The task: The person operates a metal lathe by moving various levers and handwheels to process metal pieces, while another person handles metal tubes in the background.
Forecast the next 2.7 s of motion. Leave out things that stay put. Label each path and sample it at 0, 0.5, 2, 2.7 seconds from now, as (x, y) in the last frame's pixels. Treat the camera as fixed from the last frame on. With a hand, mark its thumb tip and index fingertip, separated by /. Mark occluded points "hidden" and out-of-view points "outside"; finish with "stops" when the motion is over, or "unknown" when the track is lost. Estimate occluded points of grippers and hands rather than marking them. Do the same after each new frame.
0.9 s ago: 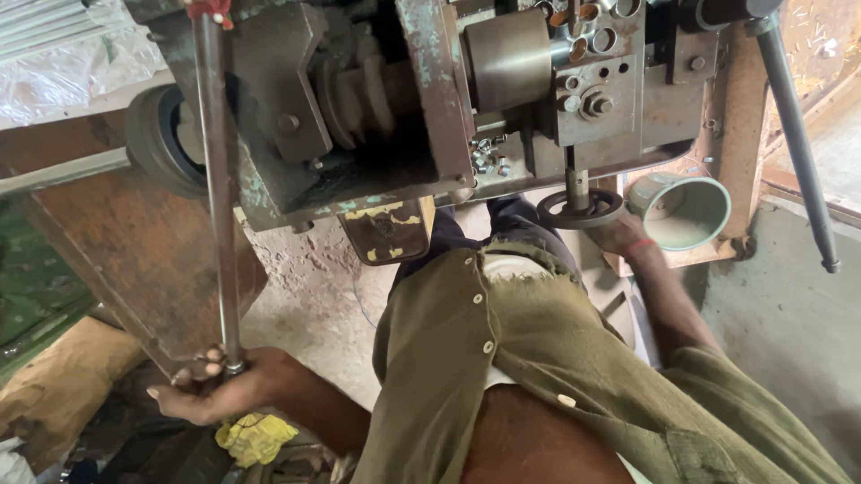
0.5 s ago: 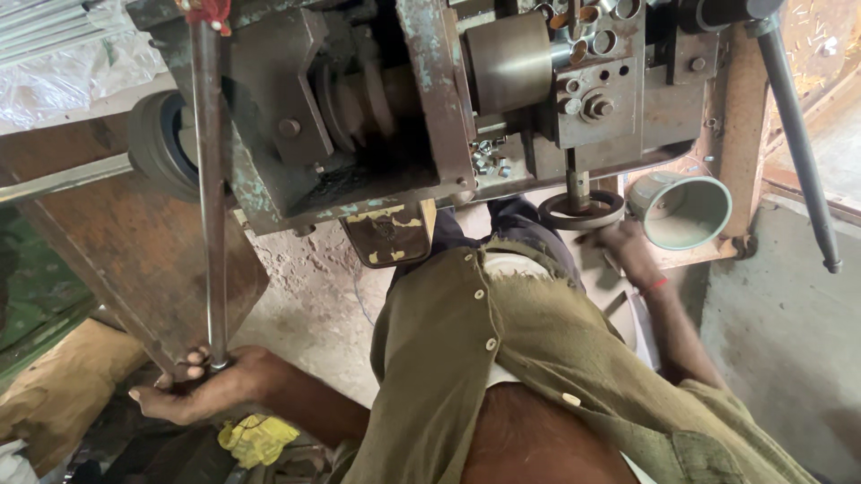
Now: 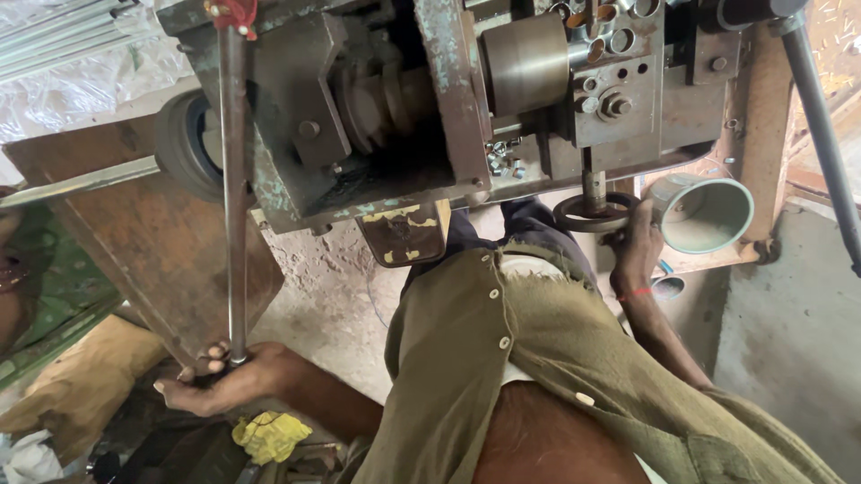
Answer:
left hand: (205, 349)/(162, 385) (176, 395)/(173, 383) (150, 396)/(182, 381) (165, 399)/(169, 385)
right hand: (650, 207)/(615, 214) (663, 193)/(621, 215) (563, 234)/(559, 227) (658, 199)/(616, 228)

